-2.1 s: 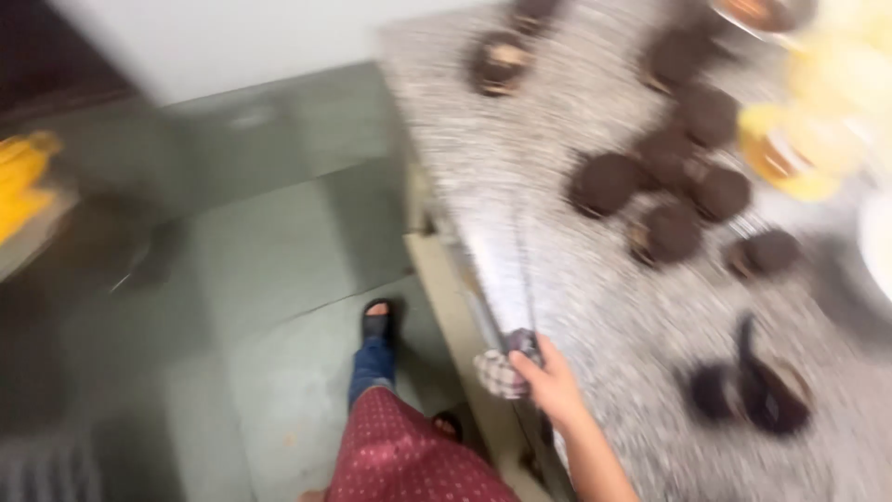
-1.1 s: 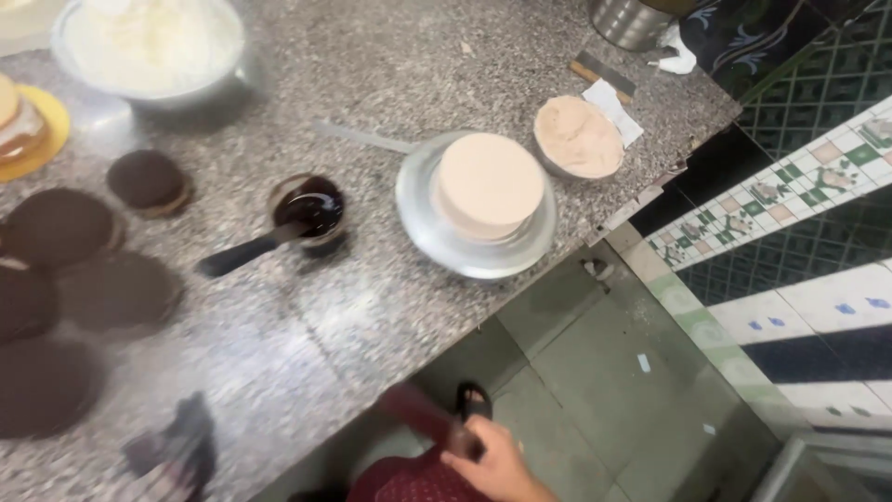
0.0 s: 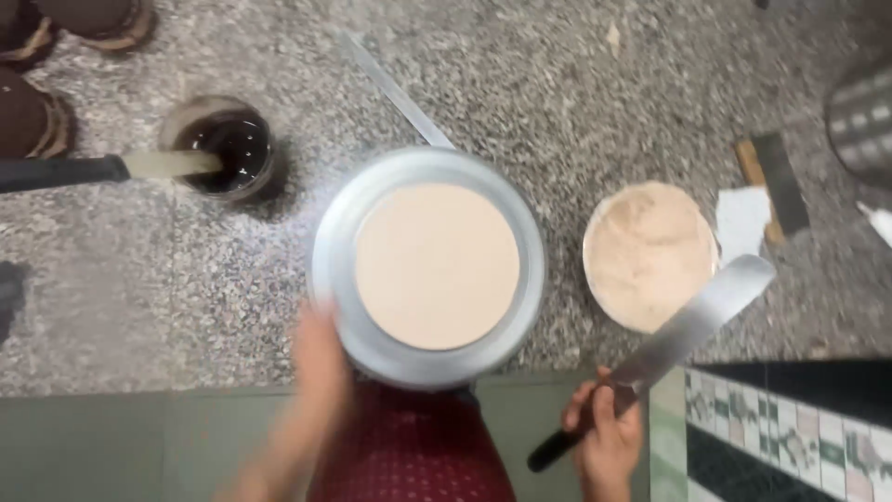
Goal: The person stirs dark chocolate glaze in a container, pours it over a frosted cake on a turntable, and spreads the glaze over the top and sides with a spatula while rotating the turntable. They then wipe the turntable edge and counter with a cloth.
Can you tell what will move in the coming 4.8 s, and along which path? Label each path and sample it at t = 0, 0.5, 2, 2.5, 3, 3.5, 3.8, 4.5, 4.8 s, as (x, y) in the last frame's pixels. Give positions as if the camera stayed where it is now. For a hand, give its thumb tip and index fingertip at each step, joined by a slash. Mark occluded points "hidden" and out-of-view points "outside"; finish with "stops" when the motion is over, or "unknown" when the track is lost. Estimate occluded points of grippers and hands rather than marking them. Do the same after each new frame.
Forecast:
long metal spatula with black handle: (658, 356) (550, 386) (513, 382) (507, 379) (505, 379) (455, 382) (658, 364) (658, 420) (687, 445)
round metal cake turntable: (426, 268) (392, 275) (392, 275) (392, 275) (392, 275) (392, 275) (392, 275) (437, 294) (435, 305)
round frosted cake: (436, 265) (433, 287) (433, 287) (433, 287) (433, 287) (433, 287) (433, 287) (450, 281) (446, 292)
left hand: (362, 310)/(374, 305) (546, 491)/(542, 416) (553, 458)/(558, 433) (545, 451)/(551, 426) (544, 454)/(550, 428) (523, 473)/(527, 414) (479, 480)/(479, 423) (340, 238)/(360, 243) (364, 215)/(379, 224)
right hand: (607, 384)/(605, 365) (558, 464)/(564, 409) (547, 484)/(543, 417) (544, 480)/(540, 411) (543, 481)/(534, 410) (521, 475)/(509, 411) (611, 412)/(643, 378) (625, 441)/(662, 413) (662, 470)/(664, 442)

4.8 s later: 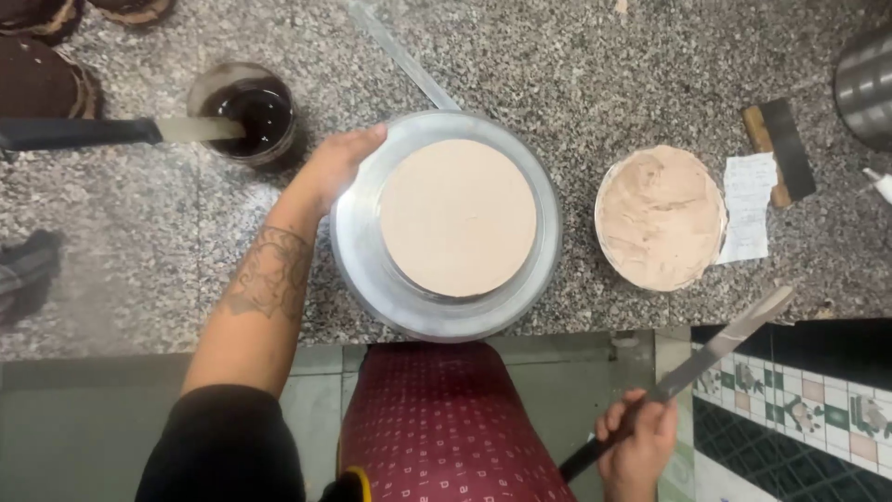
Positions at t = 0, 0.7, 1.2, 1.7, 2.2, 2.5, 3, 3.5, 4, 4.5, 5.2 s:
long metal spatula with black handle: (679, 381) (661, 332) (656, 314) (637, 296) (558, 277) (538, 296) (539, 298) (532, 291) (528, 291) (522, 293) (652, 314)
round metal cake turntable: (446, 226) (443, 223) (450, 208) stops
left hand: (379, 128)/(392, 144) (346, 147)/(367, 162) (421, 340)/(434, 335) (568, 391)/(576, 338) (584, 341)/(584, 289) (570, 358)/(576, 323) (567, 353)/(573, 325) (565, 354)/(570, 323) (562, 357)/(567, 323) (561, 359)/(566, 323) (501, 378)/(507, 336)
right hand: (653, 402)/(657, 379) (663, 361)/(633, 340) (664, 328)/(666, 298) (633, 368)/(647, 294) (562, 374)/(575, 298) (555, 373)/(556, 314) (555, 366)/(555, 307) (552, 367)/(554, 308) (551, 368)/(551, 308) (548, 375)/(546, 312) (604, 336)/(646, 312)

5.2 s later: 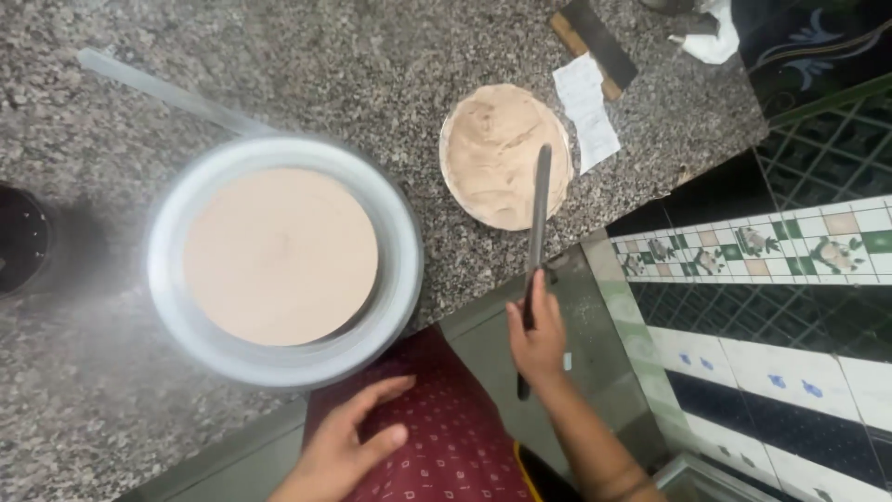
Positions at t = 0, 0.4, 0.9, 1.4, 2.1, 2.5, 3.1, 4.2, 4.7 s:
long metal spatula with black handle: (534, 269) (493, 321) (573, 281) (540, 288) (460, 286) (442, 381) (431, 374) (431, 374) (432, 382)
round metal cake turntable: (284, 261) (284, 261) (272, 276) (282, 274) (283, 288) stops
round frosted cake: (280, 257) (280, 257) (261, 271) (273, 270) (271, 286) stops
left hand: (405, 434)/(402, 376) (306, 449)/(308, 417) (97, 233)/(137, 224) (122, 260)/(154, 253) (440, 402)/(442, 332) (423, 374)/(447, 359) (410, 362)/(433, 352) (406, 362)/(426, 358) (408, 366)/(427, 359)
right hand: (503, 310)/(526, 272) (499, 364)/(507, 331) (549, 319)/(573, 281) (527, 319)/(531, 285) (480, 344)/(469, 283) (453, 425)/(454, 411) (441, 409)/(446, 405) stops

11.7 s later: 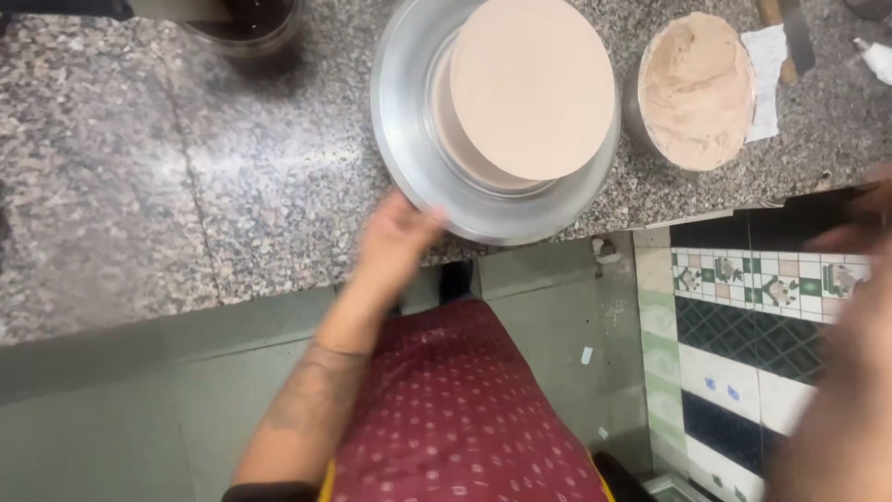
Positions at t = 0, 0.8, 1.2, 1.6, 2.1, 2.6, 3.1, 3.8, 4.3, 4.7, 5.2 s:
long metal spatula with black handle: hidden (636, 282) (690, 239) (631, 224) (632, 231) (632, 234) (637, 260) (641, 286) (570, 263) (488, 238) (330, 188)
checkered cloth: hidden hidden outside outside outside outside outside outside outside (143, 208) (305, 296)
round metal cake turntable: (495, 112) (548, 77) (546, 127) (508, 139) (540, 113) (540, 113) (540, 113) (512, 123) (474, 164) stops
round frosted cake: (530, 89) (573, 53) (559, 108) (513, 123) (557, 97) (557, 97) (557, 97) (548, 104) (492, 152) stops
left hand: (438, 205)/(429, 189) (403, 166)/(420, 153) (353, 166)/(389, 152) (369, 87)/(371, 96) (543, 298)/(539, 280) (538, 292)/(528, 274) (479, 275)/(467, 264) (447, 268)/(432, 262) (182, 217)/(85, 243) (150, 238)/(131, 225) (329, 334)/(258, 273)
right hand: (869, 226)/(859, 209) (609, 312)/(637, 291) (674, 286)/(679, 255) (636, 254)/(646, 198) (641, 261)/(646, 208) (642, 265)/(646, 210) (709, 281)/(718, 247) (622, 321)/(641, 288) unknown

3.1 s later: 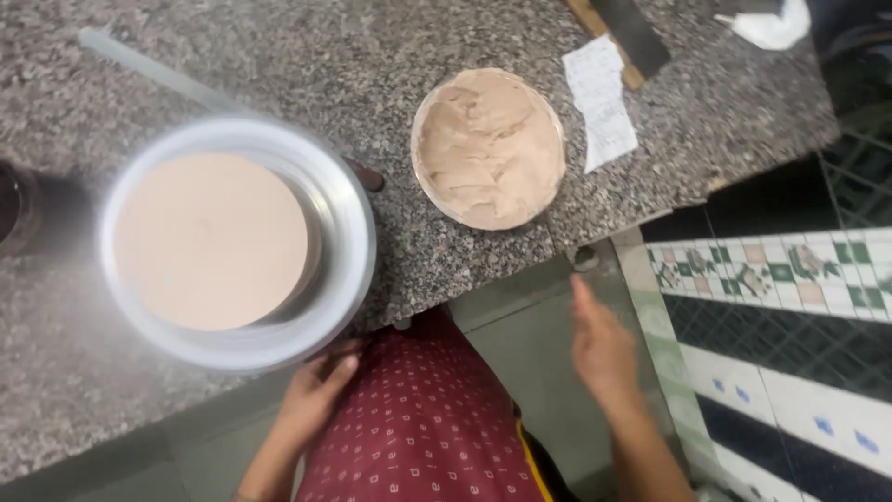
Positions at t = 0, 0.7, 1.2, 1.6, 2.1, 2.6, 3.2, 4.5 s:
long metal spatula with black handle: (496, 311) (539, 320) (425, 333) (304, 347) (86, 372) (150, 475) (496, 201) (515, 221)
checkered cloth: outside outside outside (29, 386) (103, 473) outside outside outside
round metal cake turntable: (237, 243) (268, 242) (194, 320) stops
round frosted cake: (213, 241) (258, 234) (124, 347) stops
clear container of chocolate glaze: (14, 206) (14, 206) (14, 206) (14, 206) (14, 206) (14, 206) outside (26, 381)
left hand: (347, 364)/(348, 348) (323, 360)/(322, 351) (16, 409)/outside outside outside/(18, 483) outside outside outside
right hand: (583, 312)/(577, 276) (532, 360)/(534, 325) unknown

